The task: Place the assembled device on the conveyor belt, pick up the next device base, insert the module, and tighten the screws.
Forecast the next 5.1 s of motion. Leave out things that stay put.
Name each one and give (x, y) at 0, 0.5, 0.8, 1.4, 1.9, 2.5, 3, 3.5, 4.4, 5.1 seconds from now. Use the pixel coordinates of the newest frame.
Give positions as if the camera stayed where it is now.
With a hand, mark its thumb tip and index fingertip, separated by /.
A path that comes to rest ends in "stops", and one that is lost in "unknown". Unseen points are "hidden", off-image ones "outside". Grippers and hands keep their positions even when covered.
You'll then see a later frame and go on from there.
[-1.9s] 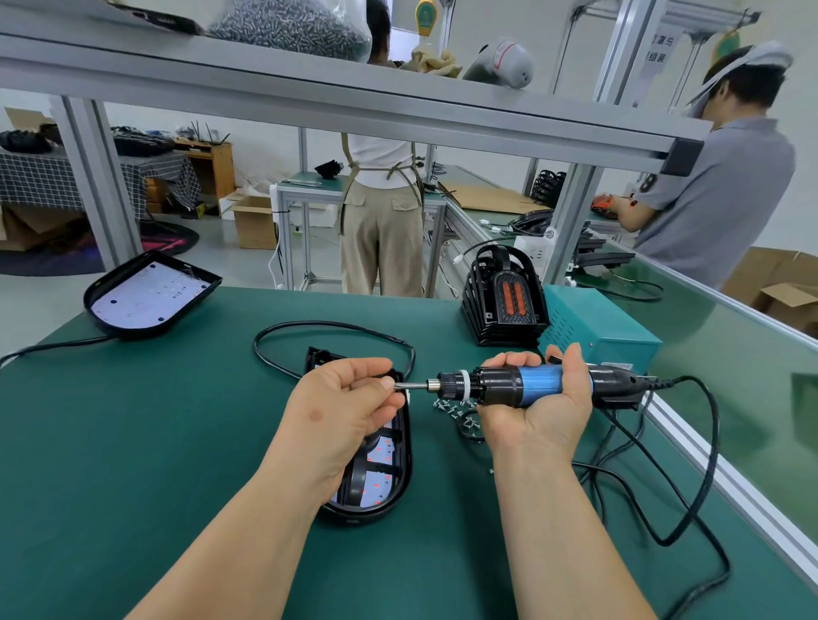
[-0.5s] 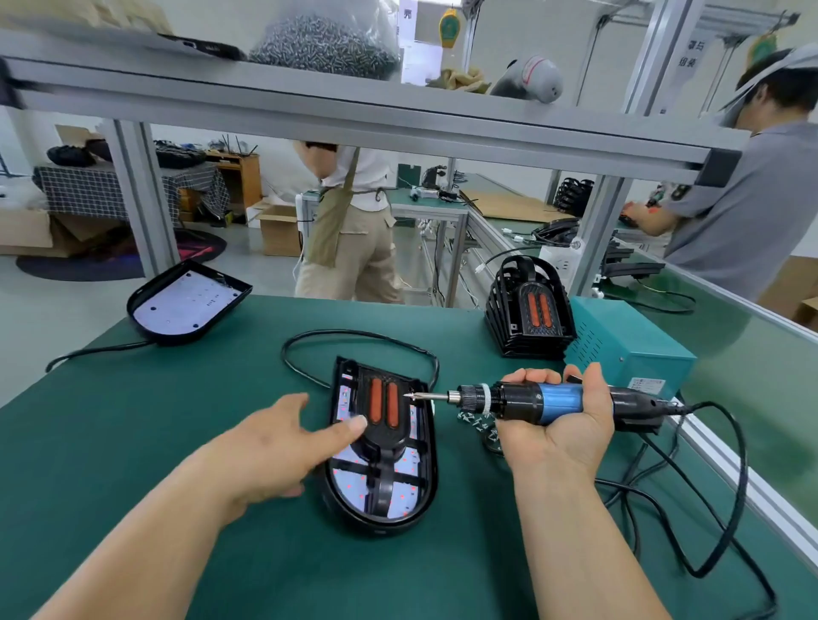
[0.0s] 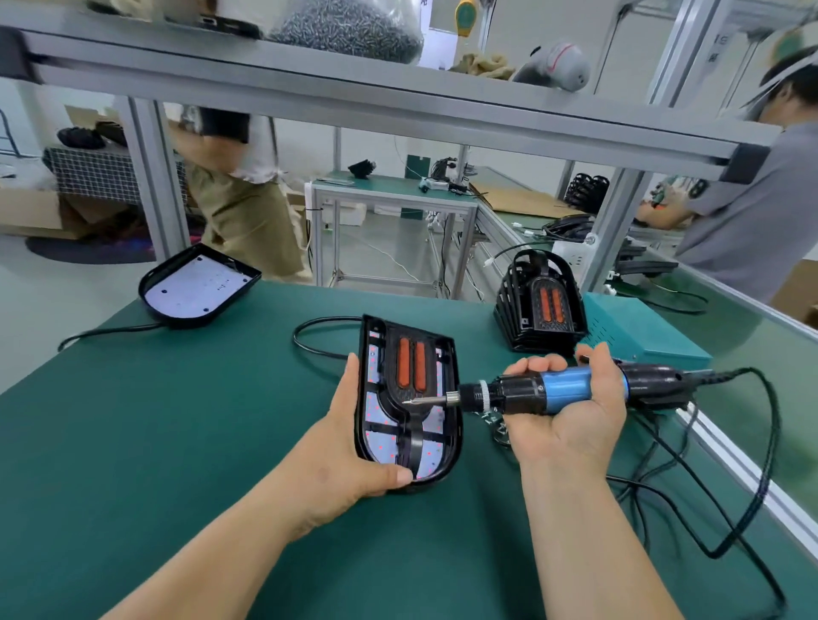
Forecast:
blue and black electric screwdriver: (565, 390) (540, 377) (540, 376) (543, 373) (549, 373) (529, 378) (517, 375) (489, 353) (513, 374) (508, 375)
black lamp housing with orange-striped module: (409, 403) (413, 402) (417, 401) (423, 399) (431, 394) (413, 400) (405, 403) (400, 396) (415, 396) (406, 403)
left hand: (408, 482)/(366, 347) (413, 473)/(361, 337) (413, 469)/(365, 333) (416, 466)/(373, 331) (420, 462)/(378, 326) (420, 461)/(379, 337) (414, 462)/(392, 356) (404, 464)/(402, 365) (419, 466)/(396, 352) (411, 464)/(362, 341)
right hand: (586, 338)/(575, 351) (547, 328)/(540, 331) (551, 325)/(543, 327) (553, 323)/(553, 324) (563, 323)/(557, 323) (537, 328)/(536, 333) (518, 325)/(521, 333) (479, 305)/(488, 313) (510, 327)/(517, 331) (501, 326)/(512, 329)

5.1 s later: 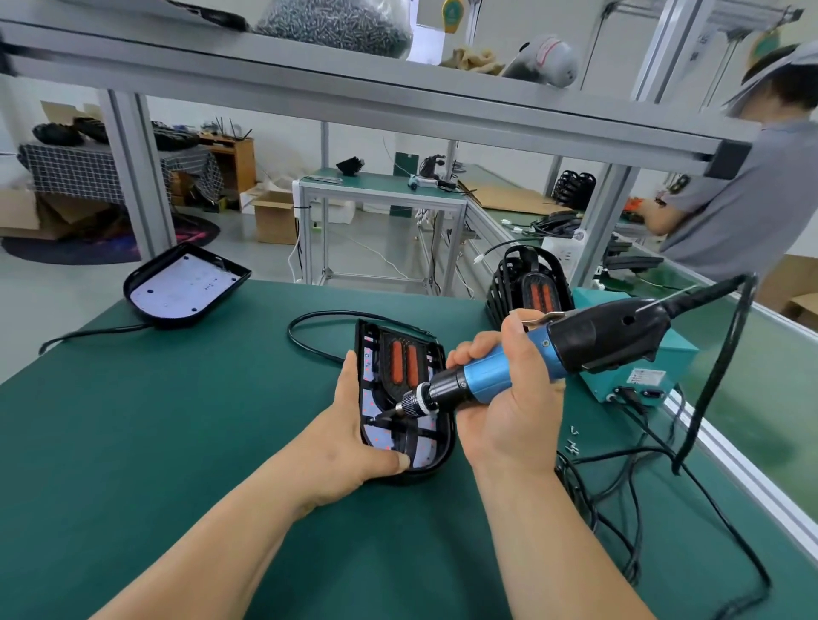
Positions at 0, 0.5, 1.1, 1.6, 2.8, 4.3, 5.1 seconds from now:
blue and black electric screwdriver: (502, 369) (485, 367) (457, 359) (465, 357) (527, 366) (586, 405) (588, 406)
black lamp housing with orange-striped module: (403, 399) (401, 396) (394, 397) (395, 398) (399, 401) (346, 395) (346, 395)
left hand: (407, 460)/(356, 338) (413, 458)/(361, 337) (407, 460)/(350, 347) (407, 459)/(350, 346) (400, 464)/(361, 348) (484, 458)/(486, 437) (445, 374)/(458, 389)
right hand: (495, 321)/(506, 324) (478, 315)/(490, 309) (437, 314)/(457, 306) (449, 312)/(467, 305) (531, 311)/(539, 314) (614, 363)/(598, 377) (613, 365)/(597, 379)

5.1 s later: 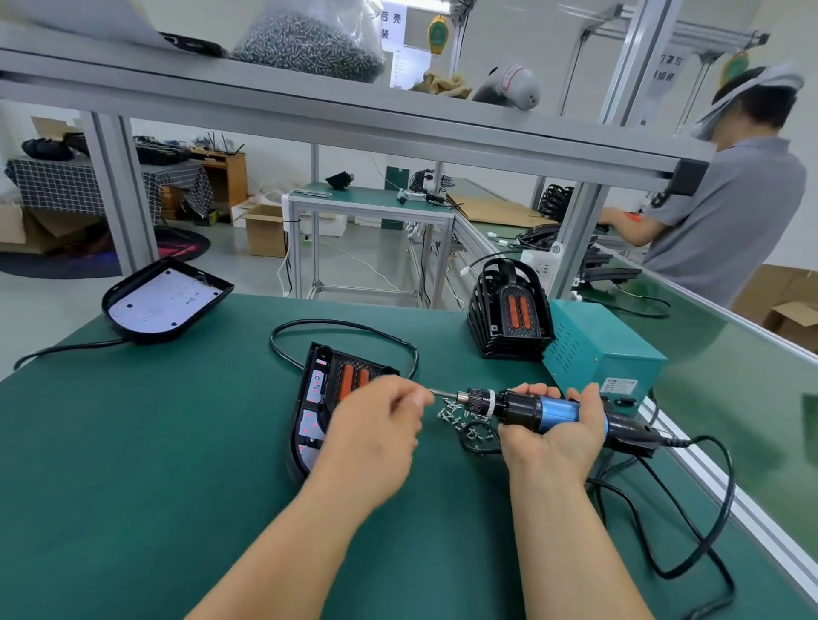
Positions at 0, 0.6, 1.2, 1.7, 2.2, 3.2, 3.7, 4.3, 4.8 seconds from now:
blue and black electric screwdriver: (559, 415) (547, 405) (546, 401) (548, 396) (544, 395) (502, 391) (499, 390) (483, 386) (496, 388)
black lamp housing with orange-striped module: (332, 412) (332, 412) (332, 412) (332, 412) (332, 412) (348, 421) (346, 422) (349, 419) (354, 416)
left hand: (416, 386)/(429, 400) (392, 384)/(389, 371) (395, 387)/(396, 370) (389, 388)/(395, 374) (388, 391)/(398, 377) (363, 446)/(351, 404) (364, 442)/(358, 405) (370, 439)/(351, 397) (375, 437)/(349, 387)
right hand: (581, 374)/(567, 389) (571, 362)/(556, 375) (571, 359)/(553, 368) (576, 352)/(559, 358) (572, 351)/(557, 356) (505, 341)/(502, 350) (502, 340)/(500, 352) (484, 335)/(488, 340) (495, 340)/(496, 346)

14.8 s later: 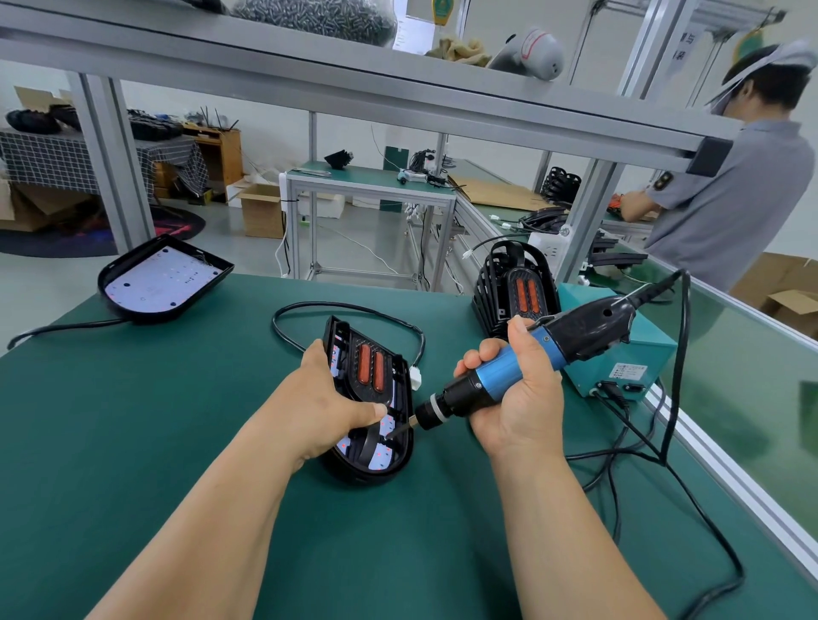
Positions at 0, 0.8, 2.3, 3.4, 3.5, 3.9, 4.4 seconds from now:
blue and black electric screwdriver: (504, 369) (518, 372) (541, 378) (511, 383) stops
black lamp housing with orange-striped module: (368, 399) (367, 400) (360, 404) (355, 408) (354, 409) (360, 423) (362, 400)
left hand: (383, 410)/(354, 367) (382, 411)/(355, 363) (380, 383)/(357, 368) (319, 302)/(330, 336) (338, 311)/(354, 354) (352, 358)/(349, 370) (392, 340)/(393, 312)
right hand: (502, 319)/(511, 331) (521, 320)/(523, 329) (543, 328)/(536, 344) (514, 330)/(509, 357) (510, 330)/(504, 357) stops

